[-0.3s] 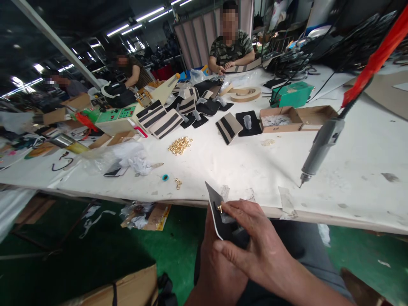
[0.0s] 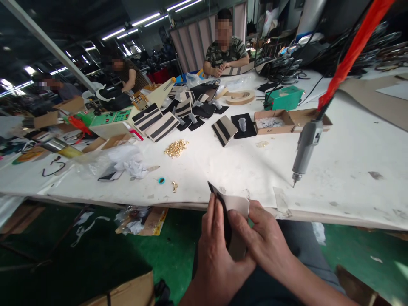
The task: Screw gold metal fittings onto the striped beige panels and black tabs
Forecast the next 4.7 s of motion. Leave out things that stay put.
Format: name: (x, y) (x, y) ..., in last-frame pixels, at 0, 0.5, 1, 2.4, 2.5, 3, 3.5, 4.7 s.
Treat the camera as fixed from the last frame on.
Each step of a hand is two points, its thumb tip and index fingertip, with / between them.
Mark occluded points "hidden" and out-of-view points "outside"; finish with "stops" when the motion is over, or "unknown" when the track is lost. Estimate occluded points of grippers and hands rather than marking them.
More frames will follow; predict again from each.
striped beige and black panel with wrapped handle: (233, 221) (245, 218) (254, 223) (252, 211) (252, 210) (247, 206) (248, 204) (248, 203)
left hand: (242, 237)/(219, 201) (234, 191)/(219, 173) (243, 185)/(239, 173) (243, 185)/(245, 178) stops
right hand: (233, 212)/(233, 227) (244, 186)/(240, 195) (249, 182)/(257, 193) (249, 182)/(251, 183) (249, 182)/(251, 183) (257, 160)/(257, 158) (265, 140)/(269, 137) (272, 141)/(271, 143)

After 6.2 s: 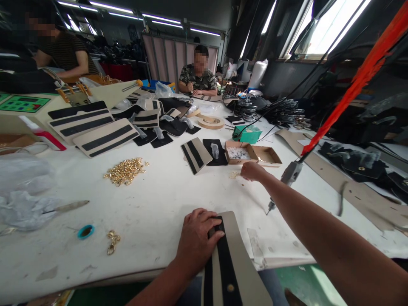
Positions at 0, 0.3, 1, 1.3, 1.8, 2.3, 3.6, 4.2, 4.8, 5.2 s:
striped beige and black panel with wrapped handle: (231, 265) (230, 264) (230, 265) (231, 265) (231, 265) (234, 269) (240, 275) (240, 273) (232, 270) (236, 268)
grey electric screwdriver: (288, 178) (288, 178) (288, 178) (288, 178) (288, 178) (288, 178) (288, 178) (288, 178) (288, 178) (277, 183)
small gold screw: hidden hidden hidden hidden hidden hidden (222, 222) (220, 227) (219, 227) (214, 232)
right hand: (240, 173)/(244, 172) (243, 177)/(244, 178) (245, 185)/(242, 187) (245, 185)/(243, 184) (246, 184)/(245, 186) (246, 185)/(247, 187) (225, 228)/(226, 233) (224, 226)/(227, 228) (257, 209)/(259, 205) (262, 179)/(266, 182)

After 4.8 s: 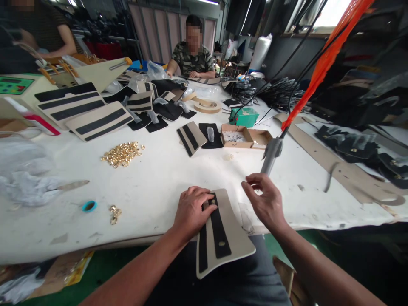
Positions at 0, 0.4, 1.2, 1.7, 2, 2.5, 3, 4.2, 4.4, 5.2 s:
striped beige and black panel with wrapped handle: (222, 235) (225, 233) (231, 243) (231, 243) (231, 243) (230, 244) (231, 245) (221, 229) (220, 230) (228, 205)
grey electric screwdriver: (271, 156) (267, 157) (238, 165) (235, 166) (235, 168) (232, 172) (232, 171) (264, 157) (268, 167) (265, 167)
left hand: (215, 205)/(215, 198) (215, 206)/(215, 199) (217, 207)/(216, 199) (217, 208)/(216, 201) (216, 205)/(216, 199) (214, 204)/(216, 201) (214, 203)/(215, 201) (216, 207)/(216, 199) (215, 206)/(216, 199) (194, 190)/(211, 192)
right hand: (245, 183)/(248, 180) (253, 157)/(257, 161) (212, 179)/(219, 188) (210, 181)/(217, 190) (208, 185)/(218, 193) (207, 190)/(215, 189) (207, 189)/(215, 190) (254, 158)/(250, 162) (258, 165)/(257, 167) (235, 190)/(230, 197)

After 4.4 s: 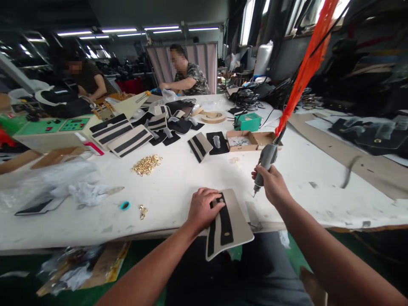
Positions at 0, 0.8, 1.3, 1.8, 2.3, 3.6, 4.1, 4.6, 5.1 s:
striped beige and black panel with wrapped handle: (228, 224) (228, 198) (210, 194) (208, 197) (209, 195) (213, 195) (218, 208) (223, 216) (226, 225)
gold metal ring fitting: hidden (230, 221) (219, 209) (215, 209) (217, 211) (218, 219) hidden hidden hidden
left hand: (222, 204)/(223, 197) (200, 186)/(216, 190) (206, 189)/(208, 190) (205, 189)/(207, 199) (207, 190)/(203, 206) (206, 198)/(212, 197) (208, 198)/(214, 193) (218, 207)/(224, 202) (221, 212)/(227, 212)
right hand: (257, 164)/(258, 166) (232, 184)/(231, 192) (224, 209)/(225, 204) (219, 214)/(214, 207) (219, 213)/(211, 211) (231, 193)/(233, 182) (232, 193)/(230, 184) (223, 208)/(229, 208) (227, 215)/(223, 208)

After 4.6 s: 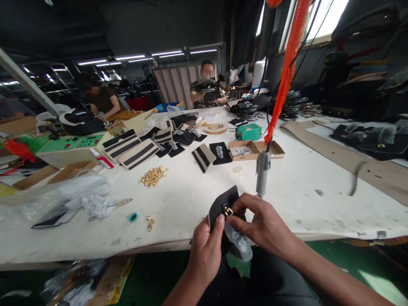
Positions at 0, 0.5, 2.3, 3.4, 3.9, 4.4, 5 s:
striped beige and black panel with wrapped handle: (229, 224) (232, 233) hidden hidden hidden hidden hidden
striped beige and black panel with wrapped handle: (204, 157) (204, 157) (204, 157) (186, 169) (163, 254) (162, 285) (170, 291)
gold metal ring fitting: hidden hidden hidden hidden hidden (150, 230) (168, 228)
left hand: (224, 216)/(230, 211) (227, 220)/(233, 221) (214, 206)/(216, 207) (186, 210)/(195, 206) (168, 237)/(177, 234) (160, 265)/(167, 258) (166, 265)/(172, 259)
right hand: (229, 217)/(235, 217) (232, 224)/(228, 216) (286, 181)/(287, 189) (196, 176)/(196, 171) (155, 251)/(157, 255) (152, 227)/(154, 227) (155, 229)/(159, 230)

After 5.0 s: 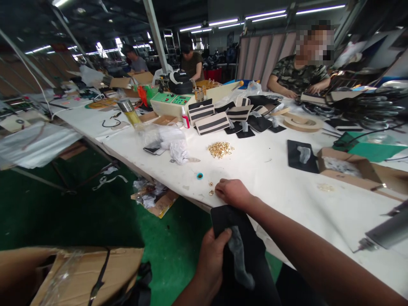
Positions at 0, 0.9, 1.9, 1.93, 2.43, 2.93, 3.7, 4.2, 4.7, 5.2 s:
striped beige and black panel with wrapped handle: (242, 255) (304, 244) (323, 248) (323, 249) (327, 248) (321, 247) (388, 265) outside (368, 294) (326, 281)
gold metal ring fitting: (233, 197) (297, 225) (313, 235) (313, 236) (317, 236) (319, 236) hidden hidden hidden hidden
left hand: (233, 228)/(233, 225) (291, 240)/(281, 232) (302, 253)/(291, 233) (303, 254)/(291, 233) (307, 253)/(294, 235) (300, 256)/(293, 239) unknown
right hand: (218, 190)/(219, 193) (303, 233)/(297, 233) (320, 243)/(313, 243) (321, 244)/(314, 243) (322, 243)/(318, 247) (323, 245)/(316, 240) (327, 282)/(328, 254) (383, 262)/(341, 252) (339, 237)/(325, 238) (306, 229)/(309, 233)

